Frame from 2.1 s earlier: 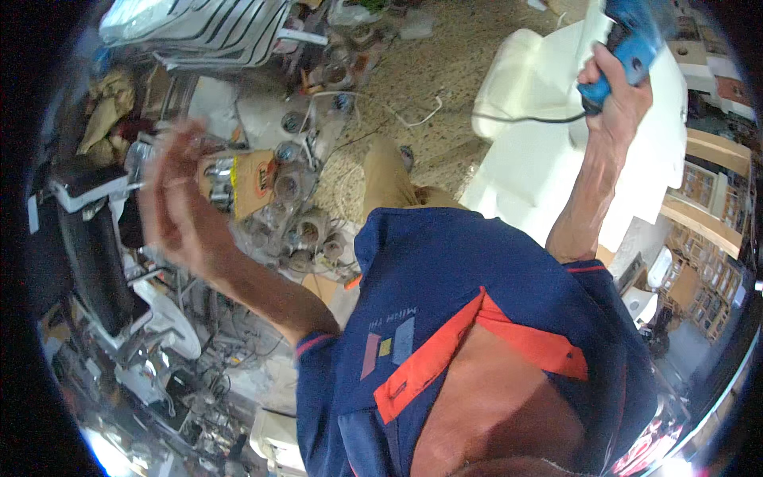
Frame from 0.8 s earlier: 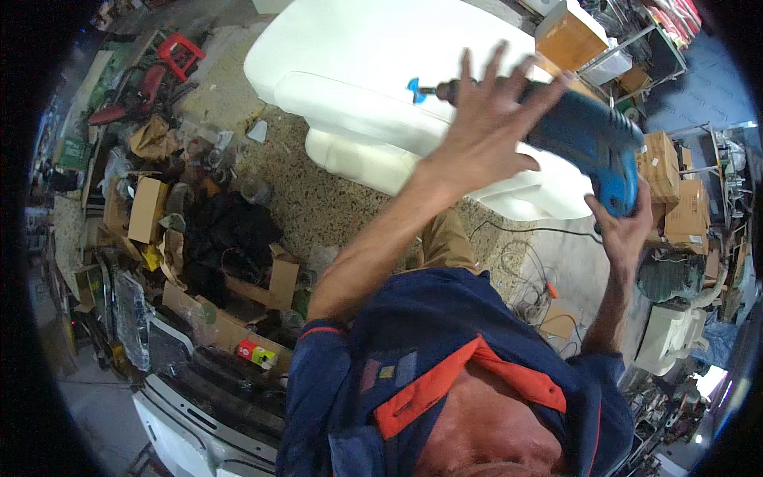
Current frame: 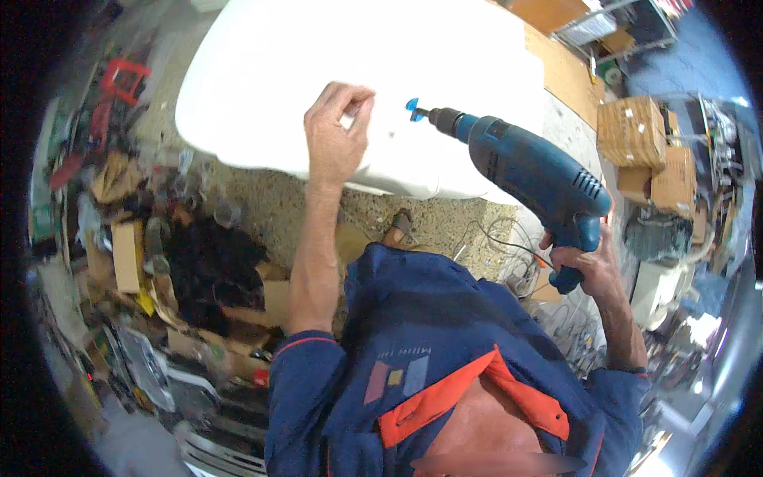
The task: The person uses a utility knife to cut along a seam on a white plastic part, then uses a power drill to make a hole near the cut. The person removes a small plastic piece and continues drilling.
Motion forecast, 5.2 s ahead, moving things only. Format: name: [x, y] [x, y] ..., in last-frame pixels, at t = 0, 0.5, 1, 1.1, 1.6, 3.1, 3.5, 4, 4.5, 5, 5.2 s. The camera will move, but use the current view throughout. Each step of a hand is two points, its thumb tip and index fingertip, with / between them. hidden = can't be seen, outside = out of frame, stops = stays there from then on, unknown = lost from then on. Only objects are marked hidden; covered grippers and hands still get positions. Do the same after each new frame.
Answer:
blue corded power drill: [531, 171] [504, 180] [502, 180] [501, 180] [500, 182] [492, 161] [470, 109] [495, 121] [506, 112] stops
left hand: [386, 114]/[388, 101] [388, 134]/[391, 136] [400, 136]/[399, 135] [400, 135]/[400, 133] [400, 136]/[399, 136] [394, 137]/[393, 134] [400, 139]/[398, 135] [418, 120]/[412, 99] [538, 126]/[497, 59] [536, 115]/[494, 51] [538, 109]/[495, 49]
right hand: [555, 254]/[552, 236] [516, 260]/[514, 246] [516, 258]/[515, 242] [515, 256]/[515, 241] [518, 253]/[516, 239] [586, 161]/[558, 135] [550, 84]/[536, 62] [565, 176]/[568, 160] [584, 181]/[595, 138] [589, 179]/[595, 123] [587, 176]/[590, 118]

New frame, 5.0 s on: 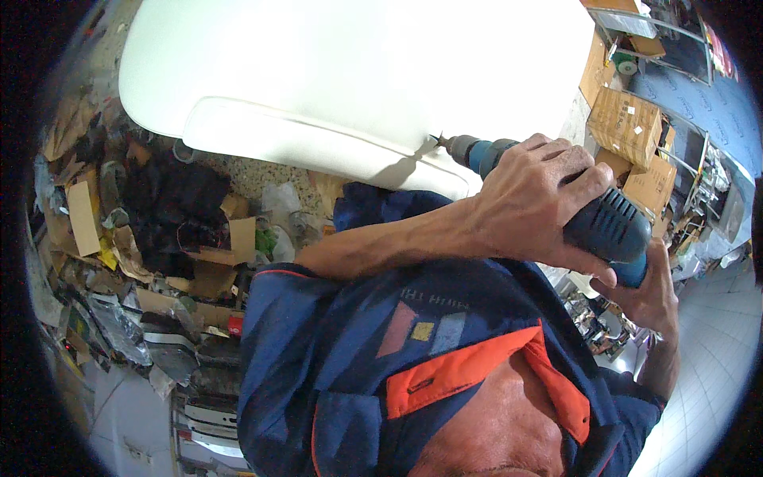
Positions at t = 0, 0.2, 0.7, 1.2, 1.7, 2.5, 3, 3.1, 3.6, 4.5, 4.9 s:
blue corded power drill: [570, 203] [570, 200] [566, 210] [566, 209] [556, 210] [542, 221] stops
left hand: [599, 283]/[606, 175] [604, 281]/[608, 173] [605, 286]/[607, 180] [608, 285]/[607, 185] [613, 282]/[597, 203] [607, 289]/[599, 215] stops
right hand: [597, 288]/[628, 240] [597, 287]/[628, 236] [600, 294]/[630, 244] [598, 301]/[631, 253] [592, 310]/[620, 259] [580, 327]/[610, 275] [577, 332]/[607, 276] [577, 333]/[604, 276] [578, 326]/[609, 270] [580, 320]/[598, 283] [581, 307]/[597, 278]

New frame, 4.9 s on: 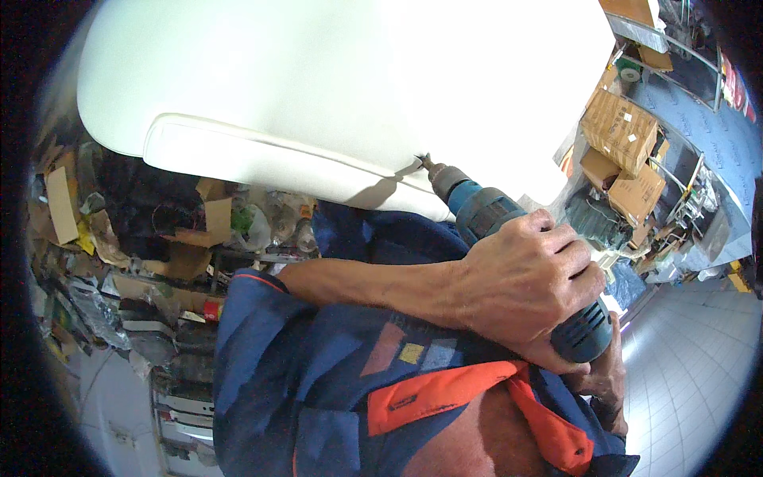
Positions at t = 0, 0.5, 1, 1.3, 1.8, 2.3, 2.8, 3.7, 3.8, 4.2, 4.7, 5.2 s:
blue corded power drill: [528, 262] [526, 264] [527, 263] [526, 264] [539, 263] [536, 243] [544, 253] [560, 256] [572, 278] [541, 294] [514, 268] [583, 204]
left hand: [572, 353]/[586, 281] [569, 346]/[581, 283] [575, 348]/[584, 281] [572, 353]/[583, 281] [475, 251]/[539, 200] [445, 193]/[502, 170] [480, 269]/[558, 154] [502, 287]/[583, 241] [507, 295]/[586, 248] [503, 309]/[567, 275] [470, 249]/[505, 180] [544, 164]/[581, 99]
right hand: [550, 355]/[572, 322] [541, 349]/[559, 310] [542, 350]/[559, 318] [547, 348]/[563, 322] [551, 348]/[572, 314] [549, 326]/[563, 309] [544, 324]/[555, 310] [553, 326]/[590, 282] [552, 354]/[578, 335] [553, 341]/[573, 331] [549, 323]/[578, 301] [568, 310]/[587, 277]

